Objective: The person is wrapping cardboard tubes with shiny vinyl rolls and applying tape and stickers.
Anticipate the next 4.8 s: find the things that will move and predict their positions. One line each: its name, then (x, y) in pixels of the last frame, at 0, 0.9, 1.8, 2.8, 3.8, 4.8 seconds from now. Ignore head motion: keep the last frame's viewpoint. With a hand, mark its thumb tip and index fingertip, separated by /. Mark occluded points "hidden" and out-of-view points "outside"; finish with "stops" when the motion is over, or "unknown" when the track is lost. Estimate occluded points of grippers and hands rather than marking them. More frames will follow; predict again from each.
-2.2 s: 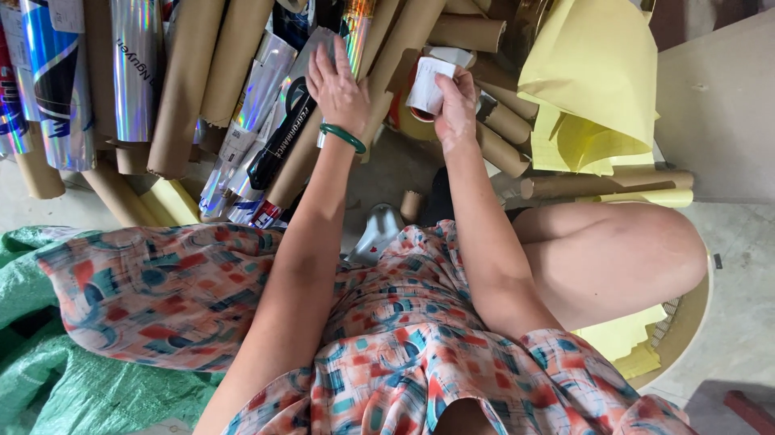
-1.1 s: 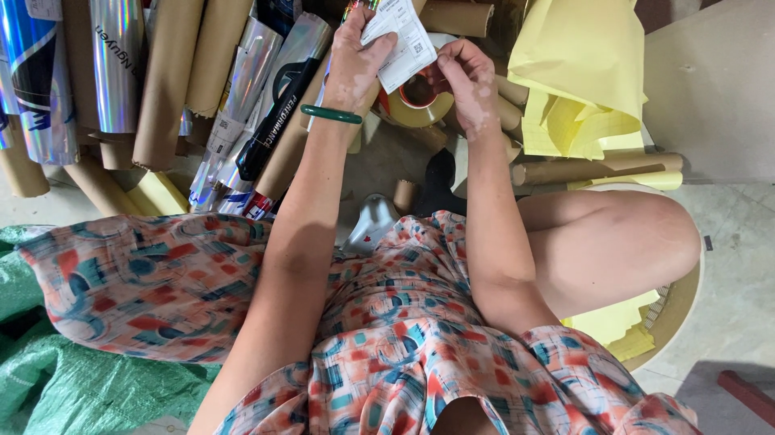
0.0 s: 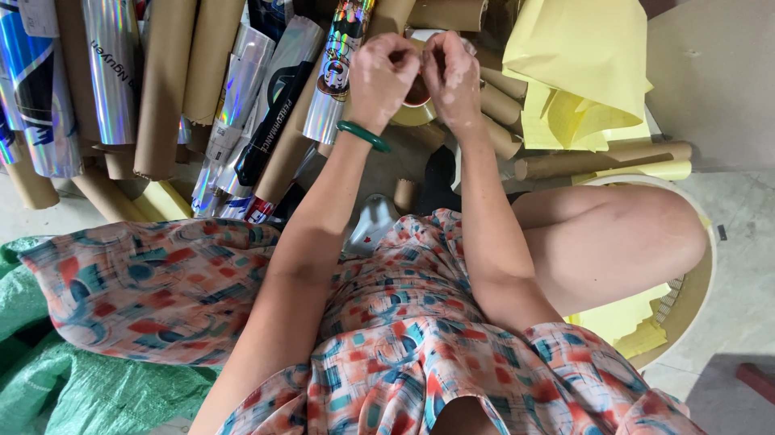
white shipping label: (419, 46) (453, 20) (459, 10) (489, 37) (477, 100) (491, 55)
left hand: (409, 47)/(412, 48) (424, 51)/(419, 44) (440, 34)/(438, 34) (483, 56)/(485, 50) stops
right hand: (430, 49)/(432, 51) (435, 42)/(437, 41) (452, 37)/(452, 32) (482, 55)/(475, 56) (488, 62)/(487, 63) (493, 65)/(487, 63)

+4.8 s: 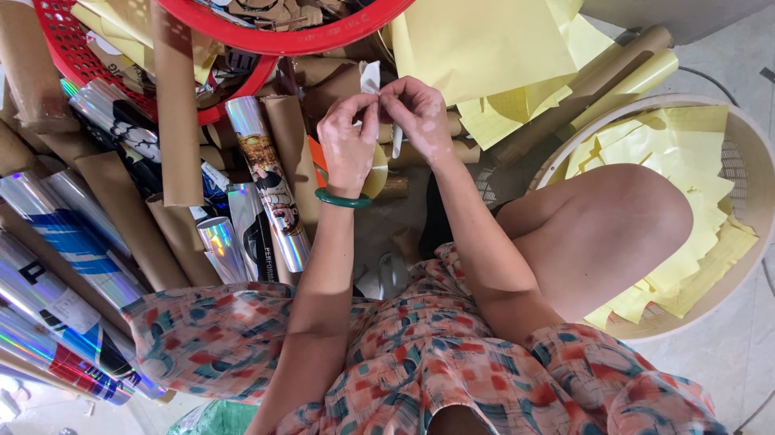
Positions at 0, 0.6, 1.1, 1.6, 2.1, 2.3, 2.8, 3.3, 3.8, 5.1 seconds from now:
white shipping label: (375, 94) (380, 132) (361, 124) (363, 123) (409, 124) (409, 124) (403, 121) (397, 83) (383, 89) (339, 113)
left hand: (372, 103)/(371, 98) (390, 110)/(381, 103) (356, 88)/(347, 95) (358, 88)/(348, 92) (400, 99)/(399, 89) (399, 102)/(398, 92) (388, 94)/(387, 91) (388, 101)/(385, 95) (366, 110)/(363, 112) (334, 136)/(332, 132)
right hand: (386, 97)/(382, 98) (391, 98)/(391, 101) (392, 127)/(390, 130) (390, 128)/(388, 132) (410, 94)/(409, 99) (409, 95)/(405, 98) (403, 96)/(403, 96) (401, 98)/(398, 93) (378, 105)/(384, 106) (345, 132)/(349, 132)

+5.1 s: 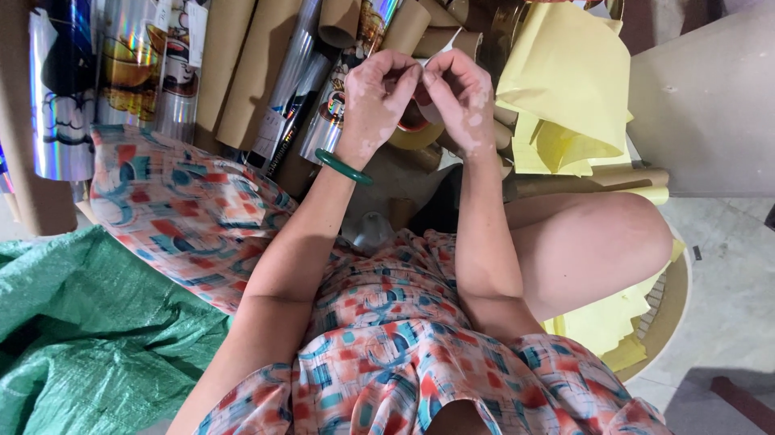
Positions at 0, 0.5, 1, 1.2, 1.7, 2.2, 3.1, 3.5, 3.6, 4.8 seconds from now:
white shipping label: (436, 53) (426, 49) (419, 42) (441, 57) (437, 80) (448, 85) (432, 90) (422, 93) (420, 100) (425, 112)
brown cardboard tube: (404, 30) (404, 30) (404, 30) (404, 30) (404, 30) (359, 86) (390, 103) (396, 109) (395, 111) (440, 97)
left hand: (415, 69)/(414, 65) (382, 43)/(383, 47) (398, 51)/(398, 47) (446, 99)/(448, 87) (384, 104)/(383, 75) (380, 90)/(369, 60) (408, 80)/(405, 61) (401, 74)/(417, 67) (401, 72)/(420, 71) (449, 125)/(435, 91)
right hand: (426, 75)/(427, 78) (473, 61)/(473, 67) (501, 53)/(496, 49) (464, 64)/(452, 58) (457, 82)/(453, 76) (468, 84)/(465, 79) (443, 89)/(444, 79) (433, 94)/(442, 72) (430, 100)/(441, 66) (465, 69)/(460, 54)

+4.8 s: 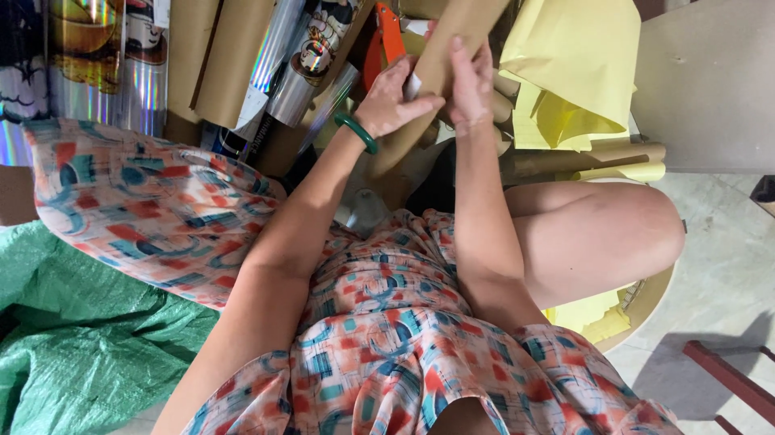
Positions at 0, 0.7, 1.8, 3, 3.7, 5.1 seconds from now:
brown cardboard tube: (436, 73) (437, 64) (416, 90) (512, 107) stops
holographic printed vinyl roll: (320, 51) (320, 51) (345, 41) (431, 87) (477, 85) (572, 0)
left hand: (439, 101)/(424, 62) (446, 107)/(427, 45) (351, 70)/(334, 16) (427, 99)/(427, 76) (418, 123)/(441, 106) outside
right hand: (460, 38)/(454, 19) (438, 49)/(461, 5) (398, 96)/(420, 37) (463, 50)/(469, 49) (636, 27)/(638, 31) (539, 113)/(510, 68)

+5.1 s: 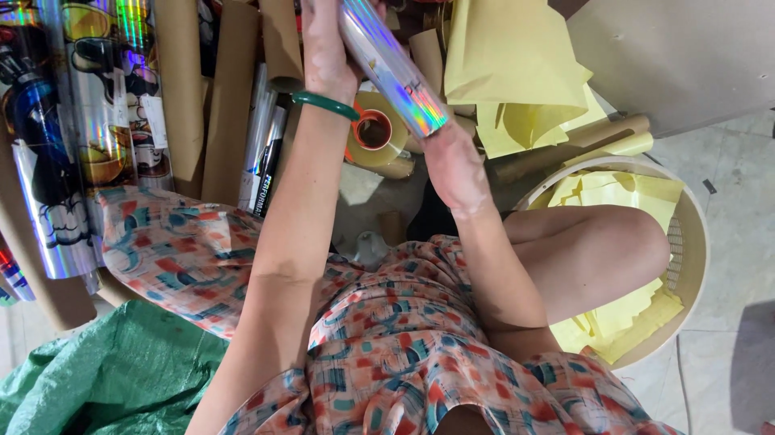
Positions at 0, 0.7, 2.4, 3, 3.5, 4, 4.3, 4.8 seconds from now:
holographic printed vinyl roll: (381, 54) (381, 76) (416, 21) outside (359, 18) (349, 89) (345, 115) (318, 136)
large yellow backing sheet: (511, 51) (511, 51) (545, 36) (507, 82) (427, 153) (440, 129) (357, 145) (352, 159)
large yellow backing sheet: hidden hidden hidden (562, 159) (439, 264) (442, 104) (443, 27) (510, 98)
left hand: outside outside/(358, 3) outside outside (389, 57)/outside unknown
right hand: (448, 125)/(419, 97) (392, 168)/(402, 114) outside (728, 78)/(713, 92) (509, 42)/(497, 19) (624, 44)/(608, 9) (491, 64)/(491, 51) (502, 66)/(504, 62)

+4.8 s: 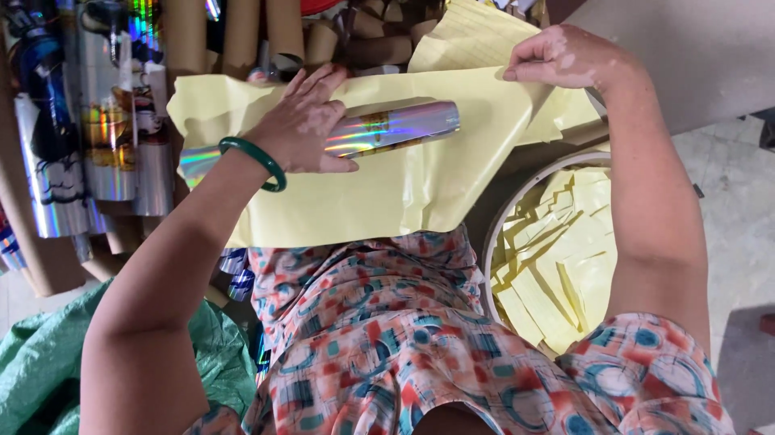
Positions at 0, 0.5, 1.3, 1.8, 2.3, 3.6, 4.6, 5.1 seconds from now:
holographic printed vinyl roll: (325, 140) (322, 158) (320, 150) (342, 187) (369, 185) hidden hidden hidden
large yellow backing sheet: (357, 163) (367, 168) (355, 170) (346, 149) (348, 148) (369, 123) (373, 107) (432, 28)
large yellow backing sheet: (515, 109) (496, 80) (512, 91) (438, 91) stops
left hand: (354, 172)/(334, 118) (353, 172)/(327, 128) (340, 166)/(313, 138) (367, 203)/(353, 154) (389, 193)/(374, 152) (350, 160)/(349, 121) (337, 110)/(332, 89) unknown
right hand: (508, 77)/(510, 73) (513, 66)/(509, 70) (530, 145)/(534, 88) (458, 186)/(450, 184) (428, 177)/(433, 183) (402, 169)/(385, 129) (412, 132)/(392, 80) (466, 78)/(459, 11)

